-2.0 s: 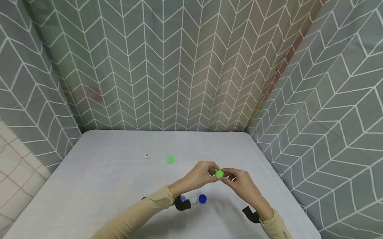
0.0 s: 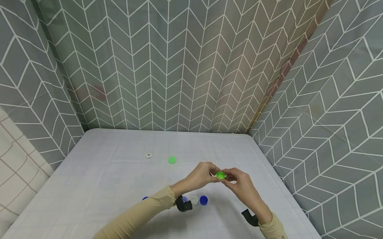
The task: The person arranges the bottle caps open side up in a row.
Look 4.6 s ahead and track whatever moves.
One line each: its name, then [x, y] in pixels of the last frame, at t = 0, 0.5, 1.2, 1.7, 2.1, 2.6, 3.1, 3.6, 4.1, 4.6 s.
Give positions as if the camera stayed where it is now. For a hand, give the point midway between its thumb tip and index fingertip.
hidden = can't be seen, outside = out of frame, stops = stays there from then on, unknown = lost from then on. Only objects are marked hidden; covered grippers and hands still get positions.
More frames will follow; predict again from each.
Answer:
green bottle cap: [220, 175] [220, 180] [215, 194] [215, 198] stops
left hand: [221, 180] [220, 185] [215, 198] [212, 204] [213, 205] [209, 199] [194, 189] [171, 175] [160, 166] [162, 164]
right hand: [221, 179] [221, 184] [215, 199] [214, 203] [214, 204] [208, 197] [194, 187] [176, 176] [169, 162] [169, 161]

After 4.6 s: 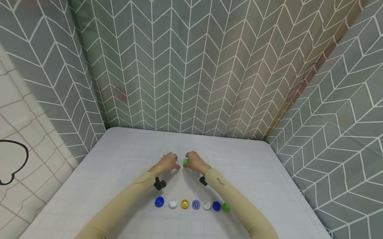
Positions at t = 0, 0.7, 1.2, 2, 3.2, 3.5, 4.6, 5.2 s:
light green bottle cap: [186, 161] [186, 162] [185, 162] [196, 161] [240, 186] [242, 188] [245, 184] [245, 183]
left hand: [176, 165] [182, 166] [182, 166] [193, 165] [238, 189] [241, 192] [244, 187] [244, 185]
right hand: [183, 162] [186, 164] [185, 165] [195, 164] [240, 190] [243, 192] [244, 186] [246, 185]

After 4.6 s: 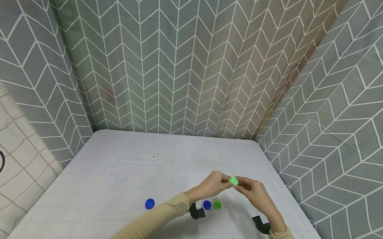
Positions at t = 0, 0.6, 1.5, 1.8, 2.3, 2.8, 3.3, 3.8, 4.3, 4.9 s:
light green bottle cap: [234, 181] [235, 181] [233, 185] [231, 189] [229, 200] [228, 203] stops
left hand: [233, 185] [233, 183] [233, 189] [232, 195] [228, 206] [226, 208] [225, 206] [196, 194] [154, 172] [146, 160]
right hand: [234, 184] [235, 183] [234, 188] [232, 193] [230, 205] [229, 208] [224, 199] [209, 183] [183, 170] [159, 160]

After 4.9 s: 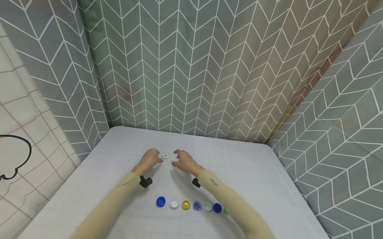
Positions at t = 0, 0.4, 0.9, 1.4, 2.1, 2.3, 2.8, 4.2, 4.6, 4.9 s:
small white bottle cap: [165, 156] [165, 156] [165, 156] [166, 157] [170, 157] [174, 157] [193, 162] [249, 194] [253, 196] [253, 195]
left hand: [158, 158] [159, 159] [161, 159] [162, 160] [167, 160] [171, 159] [190, 166] [249, 199] stops
right hand: [171, 159] [167, 160] [165, 160] [165, 159] [170, 159] [173, 160] [191, 166] [251, 197] [255, 200] [254, 198]

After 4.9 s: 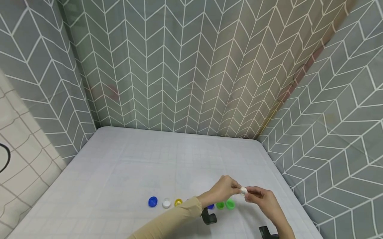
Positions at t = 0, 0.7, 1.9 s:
small white bottle cap: [244, 191] [244, 190] [242, 202]
left hand: [242, 193] [244, 192] [243, 207]
right hand: [245, 193] [246, 193] [243, 207]

